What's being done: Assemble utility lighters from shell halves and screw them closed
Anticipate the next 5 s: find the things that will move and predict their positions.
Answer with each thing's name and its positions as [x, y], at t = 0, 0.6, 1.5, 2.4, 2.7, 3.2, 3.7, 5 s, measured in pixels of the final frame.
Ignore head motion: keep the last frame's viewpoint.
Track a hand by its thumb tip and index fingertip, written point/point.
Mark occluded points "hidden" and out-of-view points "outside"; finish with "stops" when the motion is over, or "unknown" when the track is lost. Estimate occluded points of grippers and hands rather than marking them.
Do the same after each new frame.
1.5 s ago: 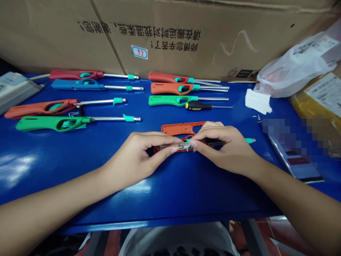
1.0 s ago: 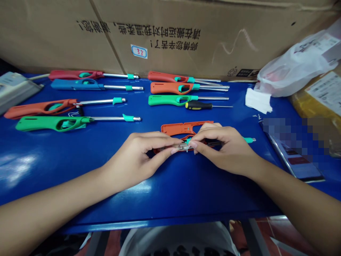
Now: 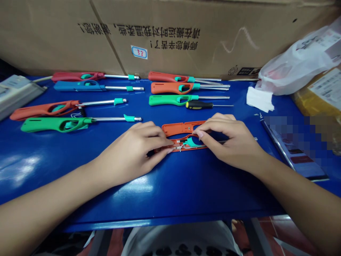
left hand: [171, 149]/[176, 147] [168, 147]/[172, 145] [174, 159]/[183, 147] [172, 151]/[180, 146] [171, 151]/[182, 146] [172, 150]/[182, 145] [172, 150]/[182, 146] [167, 147]/[172, 144]
right hand: [199, 133]/[197, 139] [203, 138]/[202, 141] [200, 141]/[198, 145] [201, 139]/[206, 144] [202, 136]/[205, 143] [201, 137]/[202, 141] [200, 140]/[202, 141] [203, 132]/[204, 133]

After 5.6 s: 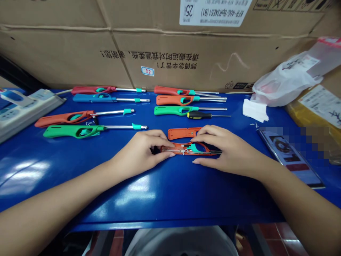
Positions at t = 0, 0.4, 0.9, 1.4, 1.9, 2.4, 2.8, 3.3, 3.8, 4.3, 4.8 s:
orange lighter shell half: [188, 133] [188, 133] [188, 133] [188, 133] [188, 133] [188, 133] [188, 133] [188, 133] [190, 132] [190, 133] [186, 144]
left hand: [174, 153]/[179, 146] [176, 152]/[182, 147] [172, 151]/[183, 146] [172, 152]/[181, 148] [169, 153]/[176, 151] [165, 154]/[170, 152] [165, 154]/[170, 152] [177, 167]/[190, 155] [175, 149]/[180, 140] [166, 143]/[182, 129] [170, 150]/[174, 141]
right hand: [196, 157]/[192, 144] [194, 156]/[191, 147] [195, 157]/[191, 146] [196, 156]/[190, 146] [199, 150]/[192, 145] [205, 147]/[196, 143] [207, 150]/[196, 144] [205, 151]/[195, 146] [207, 137]/[203, 136] [208, 129]/[207, 133] [197, 150]/[191, 138]

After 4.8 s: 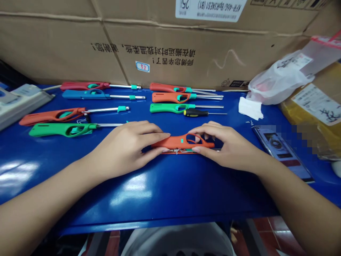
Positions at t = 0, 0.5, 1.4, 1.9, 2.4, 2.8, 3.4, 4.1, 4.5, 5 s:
orange lighter body with metal nozzle: [183, 151] [182, 150] [182, 151] [182, 147] [182, 149] [180, 146] [182, 149] [185, 143] [182, 139] [167, 140]
orange lighter shell half: [182, 142] [181, 147] [181, 148] [181, 145] [181, 147] [179, 143] [181, 150] [184, 144] [179, 140] [165, 140]
left hand: [166, 149]/[169, 139] [164, 154]/[168, 145] [166, 157]/[170, 147] [166, 152]/[169, 144] [169, 155]/[171, 148] [173, 145]/[177, 146] [176, 158]/[183, 146] [169, 143]/[180, 136] [169, 139]/[173, 135] [166, 148]/[157, 154]
right hand: [194, 148]/[187, 136] [192, 153]/[185, 143] [194, 154]/[187, 146] [193, 152]/[186, 145] [189, 154]/[183, 145] [188, 153]/[181, 136] [192, 156]/[181, 144] [198, 149]/[189, 129] [199, 145]/[195, 143] [214, 138]/[208, 128]

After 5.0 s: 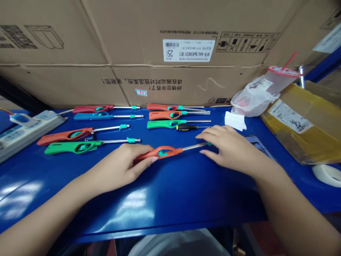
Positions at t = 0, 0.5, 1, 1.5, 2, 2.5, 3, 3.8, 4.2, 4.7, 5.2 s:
orange lighter body with metal nozzle: [160, 153] [164, 163] [164, 163] [161, 159] [164, 152] [167, 151] [167, 152] [169, 160] [176, 159] stops
orange lighter shell half: [159, 153] [164, 163] [164, 164] [161, 161] [164, 152] hidden hidden hidden hidden hidden hidden
black and yellow screwdriver: [191, 128] [191, 128] [191, 128] [191, 128] [191, 128] [191, 128] [191, 128] [191, 141] [239, 108] [252, 111] [253, 107]
left hand: [158, 159]/[152, 165] [167, 171]/[160, 174] [169, 172]/[165, 175] [165, 166]/[162, 162] [156, 142]/[161, 149] [161, 158]/[161, 145] [159, 158]/[162, 146] [157, 166]/[161, 158] [163, 168]/[166, 157] [162, 165]/[166, 153] [164, 167]/[168, 153]
right hand: [200, 150]/[195, 141] [183, 168]/[179, 158] [187, 163]/[186, 165] [183, 161]/[179, 157] [184, 154]/[184, 155] [192, 148]/[189, 146] [189, 151]/[182, 146] [190, 143]/[186, 139] [232, 108]/[235, 102] [244, 108]/[250, 106] [237, 99]/[234, 100]

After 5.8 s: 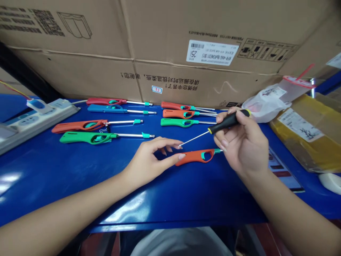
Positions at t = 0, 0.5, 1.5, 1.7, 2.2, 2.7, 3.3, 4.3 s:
black and yellow screwdriver: [224, 124] [217, 128] [217, 130] [218, 130] [215, 133] [221, 130] stops
left hand: [184, 156]/[183, 145] [182, 152]/[183, 152] [180, 156]/[181, 156] [179, 156]/[181, 157] [178, 157]/[179, 157] [178, 148]/[179, 150] stops
right hand: [234, 110]/[232, 114] [225, 116]/[224, 120] [227, 117]/[225, 122] [228, 118]/[225, 122] [220, 123]/[221, 125] [230, 117]/[228, 122] [232, 119]/[228, 123] [225, 120]/[220, 120]

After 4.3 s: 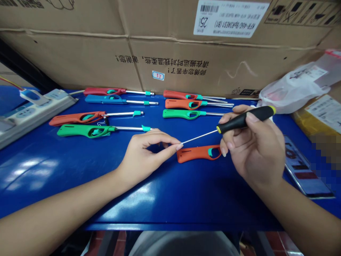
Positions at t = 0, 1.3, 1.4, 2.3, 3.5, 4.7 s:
black and yellow screwdriver: [237, 123] [211, 145] [211, 145] [207, 147] [202, 153] [205, 149]
tiny silver screw: [182, 144] [173, 176] [173, 176] [176, 174] [174, 182] [176, 175]
left hand: [181, 146]/[182, 146] [189, 177]/[190, 161] [189, 176]/[190, 161] [190, 176]/[189, 164] stops
right hand: [246, 111]/[238, 111] [202, 144]/[198, 127] [201, 144]/[198, 130] [194, 152]/[194, 134] [203, 157]/[178, 133] [207, 154]/[186, 124]

